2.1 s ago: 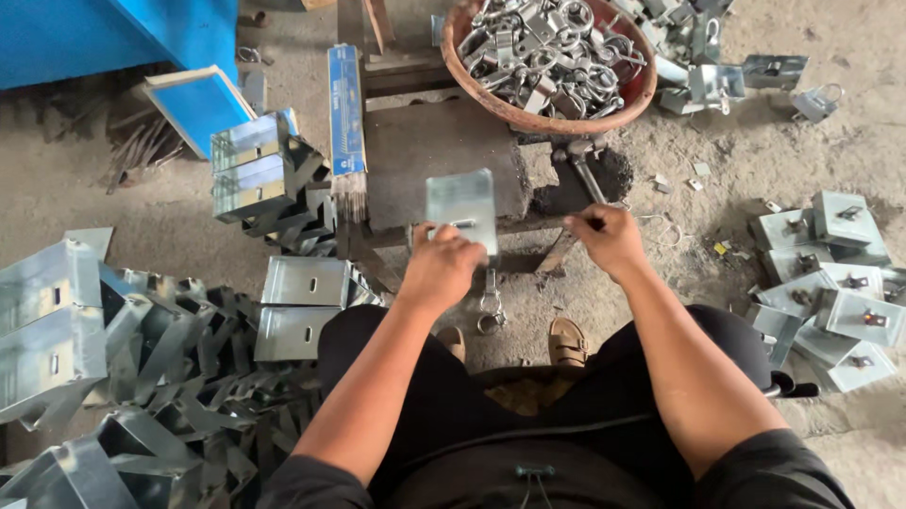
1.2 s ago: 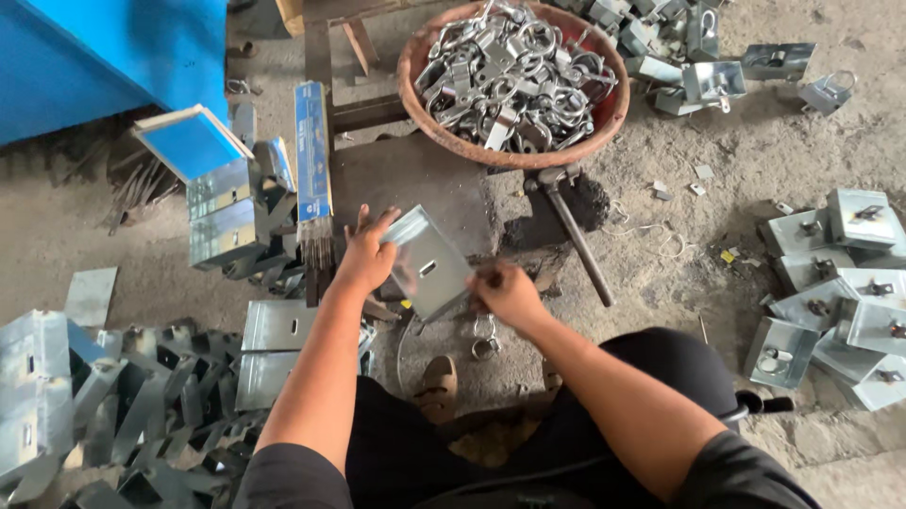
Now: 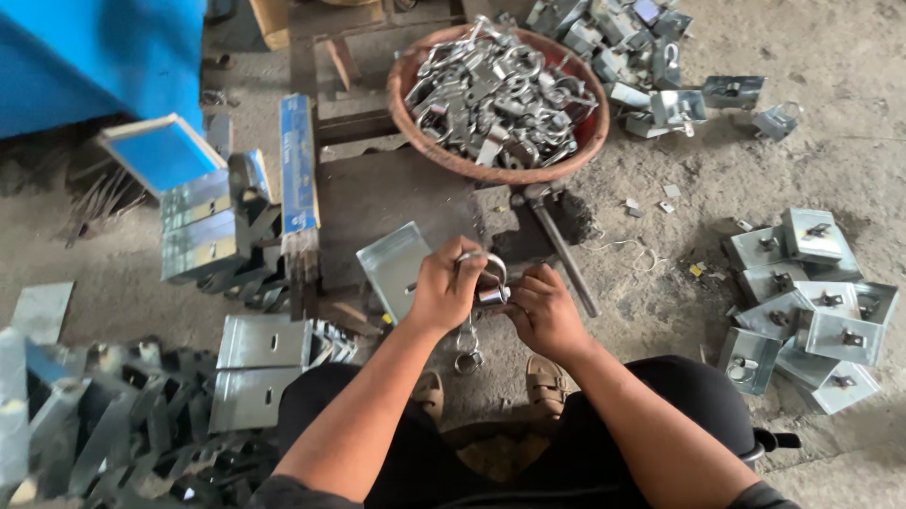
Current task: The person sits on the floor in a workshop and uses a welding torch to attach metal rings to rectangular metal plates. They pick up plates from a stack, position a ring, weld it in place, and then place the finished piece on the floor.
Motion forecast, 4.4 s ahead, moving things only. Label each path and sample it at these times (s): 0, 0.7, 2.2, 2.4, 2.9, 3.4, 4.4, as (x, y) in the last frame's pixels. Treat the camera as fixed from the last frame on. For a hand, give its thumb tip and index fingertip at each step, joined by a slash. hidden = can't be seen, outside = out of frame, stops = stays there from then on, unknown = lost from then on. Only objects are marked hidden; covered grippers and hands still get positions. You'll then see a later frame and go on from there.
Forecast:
slotted rectangular metal box: (399, 270) (433, 267) (435, 264) (434, 265) (428, 286) (424, 223) (430, 219)
metal ring with clasp: (486, 277) (422, 241) (424, 240) (424, 253) (418, 270) (425, 214) hidden
ball-peen hammer: (558, 243) (563, 208) (470, 263) (522, 232) (562, 224) (573, 241) (573, 241)
black welding torch with cable: (772, 440) (772, 440) (772, 440) (772, 440) (772, 440) (774, 377) (777, 256)
left hand: (482, 258)/(483, 265) (411, 214)/(410, 210) (410, 224)/(401, 204) (408, 234)/(401, 218) (400, 249)/(398, 233) (440, 288)/(432, 267) (420, 209)/(414, 200)
right hand: (508, 309)/(508, 300) (585, 253)/(586, 226) (511, 306)/(512, 276) (554, 281)/(560, 252) (580, 266)/(585, 243) (657, 257)/(668, 234) (861, 242)/(811, 217)

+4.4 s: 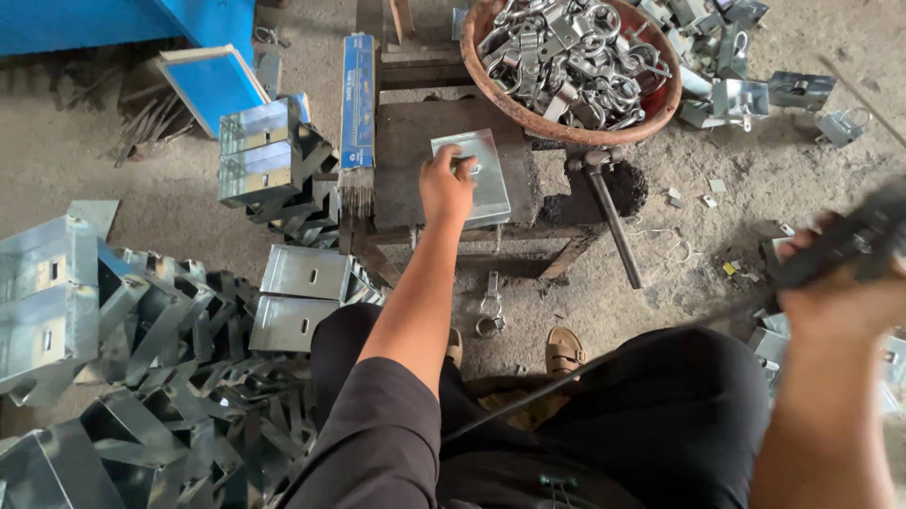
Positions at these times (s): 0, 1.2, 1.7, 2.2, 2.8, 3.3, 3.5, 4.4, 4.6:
slotted rectangular metal box: (473, 178) (473, 178) (473, 178) (473, 178) (473, 178) (473, 178) (473, 178) (473, 178) (441, 178)
black welding torch with cable: (842, 243) (548, 229) (546, 228) (546, 226) (541, 226) (539, 226) (562, 207) (597, 212) (617, 217)
left hand: (465, 161)/(461, 151) (461, 158)/(457, 153) (461, 158)/(457, 153) (455, 162)/(458, 151) (458, 157)/(459, 146) (462, 152)/(459, 147) (461, 152)/(457, 146) (501, 218)/(423, 194) (418, 207)/(415, 208)
right hand: outside/(878, 213) (522, 240)/(556, 207) (521, 240)/(557, 207) (519, 241)/(550, 213) (516, 244)/(547, 208) (516, 246)/(552, 202) (529, 222)/(569, 188) (561, 222)/(600, 192) (584, 221)/(623, 194)

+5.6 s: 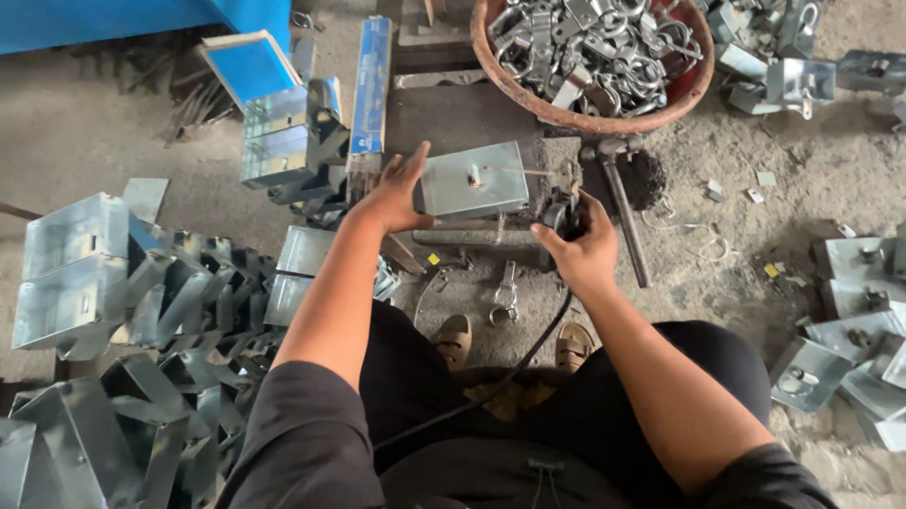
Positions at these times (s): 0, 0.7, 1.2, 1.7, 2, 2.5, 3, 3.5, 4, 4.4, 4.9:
black welding torch with cable: (563, 212) (564, 213) (555, 210) (554, 212) (551, 211) (549, 199) (423, 254) (413, 242) (410, 239) stops
left hand: (432, 229)/(423, 144) (418, 227)/(409, 212) (422, 226)/(413, 212) (439, 235)/(434, 225) (465, 250)/(462, 242) (513, 301)/(513, 282) (534, 302)/(543, 284) (533, 300)/(538, 274) (528, 298)/(535, 280) stops
right hand: (537, 228)/(570, 195) (545, 223)/(561, 187) (534, 223)/(554, 195) (533, 224)/(555, 195) (532, 226)/(553, 198) (552, 217)/(564, 182) (462, 263)/(460, 232) (461, 254)/(454, 220) (461, 250)/(456, 218) stops

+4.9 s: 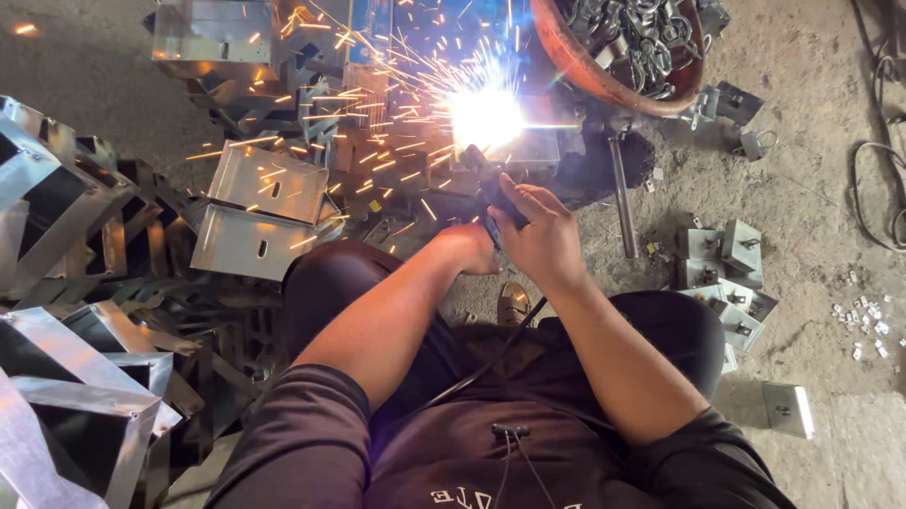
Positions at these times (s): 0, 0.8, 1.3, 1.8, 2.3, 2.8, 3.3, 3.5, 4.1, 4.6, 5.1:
slotted rectangular metal box: (503, 134) (503, 134) (496, 140) (678, 293) stops
black welding torch with cable: (494, 192) (728, 359) (703, 384) (719, 387) stops
slotted rectangular metal box: (252, 245) (252, 245) hidden hidden hidden (193, 249) (441, 167) (510, 157) stops
left hand: (496, 271)/(499, 250) (440, 171)/(444, 57) (526, 185)/(571, 143) (621, 251)/(641, 205) (271, 210)/(241, 184) (251, 254)/(245, 250) (372, 132)/(371, 128) (464, 193)/(460, 181) (574, 156)/(554, 143) (621, 100)/(578, 80) (586, 133)/(579, 140)
right hand: (491, 210)/(502, 174) (720, 352)/(701, 356) (677, 378)/(660, 395) (729, 396)/(718, 407) (714, 244)/(712, 251) (598, 198)/(600, 201) (574, 197)/(570, 197) (569, 194)/(567, 194) (527, 208)/(528, 194) (569, 179)/(577, 163) (566, 200)/(572, 174)

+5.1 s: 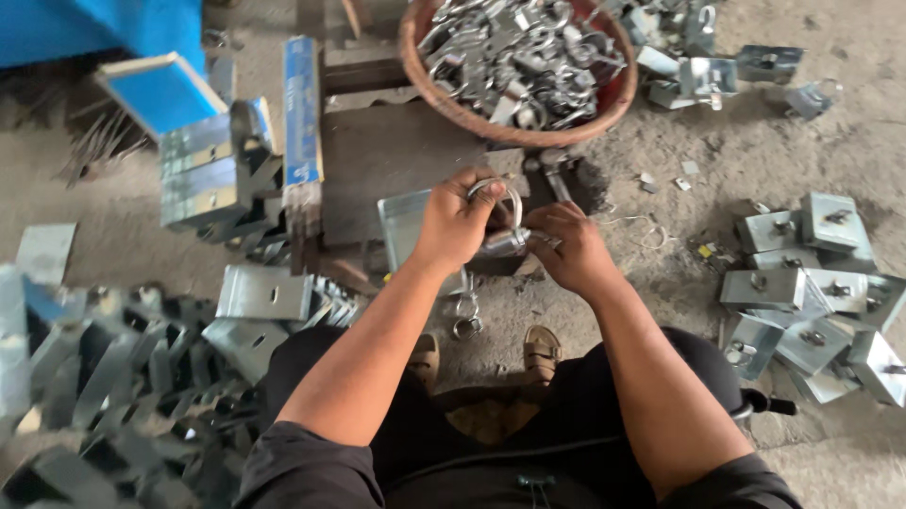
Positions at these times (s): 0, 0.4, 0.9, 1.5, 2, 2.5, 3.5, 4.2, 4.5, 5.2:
ball-peen hammer: (558, 184) (575, 185) (545, 197) (473, 264) (658, 347) (522, 214) (567, 214) stops
black welding torch with cable: (773, 404) (773, 404) (773, 404) (773, 404) (773, 404) (773, 404) (773, 404) (763, 230) (538, 216) (482, 236)
slotted rectangular metal box: (413, 238) (413, 238) (426, 244) (430, 239) (448, 228) (442, 240) (422, 192) stops
metal ring with clasp: (500, 219) (436, 214) (447, 215) (448, 208) (451, 210) (445, 219) (419, 184) hidden hidden hidden
left hand: (500, 184)/(503, 189) (436, 187)/(439, 185) (446, 190)/(442, 187) (449, 187)/(441, 187) (434, 189)/(429, 178) (434, 200)/(430, 186) (419, 177)/(415, 175) (409, 181)/(403, 171) stops
right hand: (529, 241)/(529, 214) (590, 227)/(602, 194) (566, 242)/(575, 229) (516, 300)/(523, 271) (639, 319)/(633, 270) (562, 251)/(575, 240) (768, 275)/(805, 260) (839, 198)/(783, 179) (542, 191)/(557, 188) (461, 246)/(490, 212)

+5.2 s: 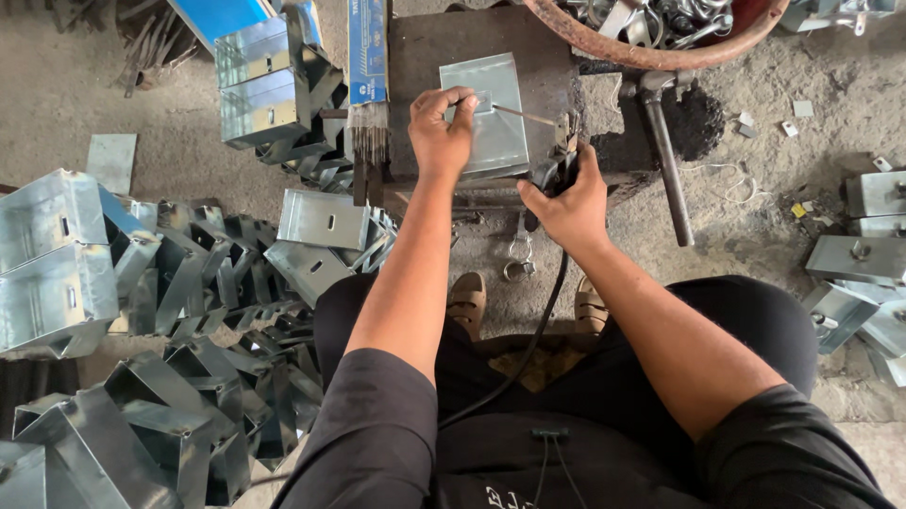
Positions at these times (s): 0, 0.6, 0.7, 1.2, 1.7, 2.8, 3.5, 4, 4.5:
black welding torch with cable: (558, 173) (559, 166) (558, 167) (564, 162) (646, 167) (711, 216) (617, 195) stops
slotted rectangular metal box: (486, 116) (486, 116) (486, 116) (486, 116) (486, 116) (495, 113) (489, 138) stops
metal ring with clasp: hidden hidden hidden hidden hidden (468, 97) (491, 134) hidden hidden
left hand: (473, 101)/(468, 93) (469, 94)/(465, 90) (468, 95)/(465, 85) (468, 98)/(468, 87) (506, 161)/(428, 139) (464, 169)/(432, 118) (437, 203)/(425, 101) (442, 195)/(431, 96) (443, 193)/(431, 96)
right hand: (524, 181)/(562, 144) (526, 178)/(564, 145) (524, 179)/(561, 149) (533, 168)/(564, 144) (593, 181)/(645, 122) (674, 183)/(672, 152) (580, 210)/(609, 176) stops

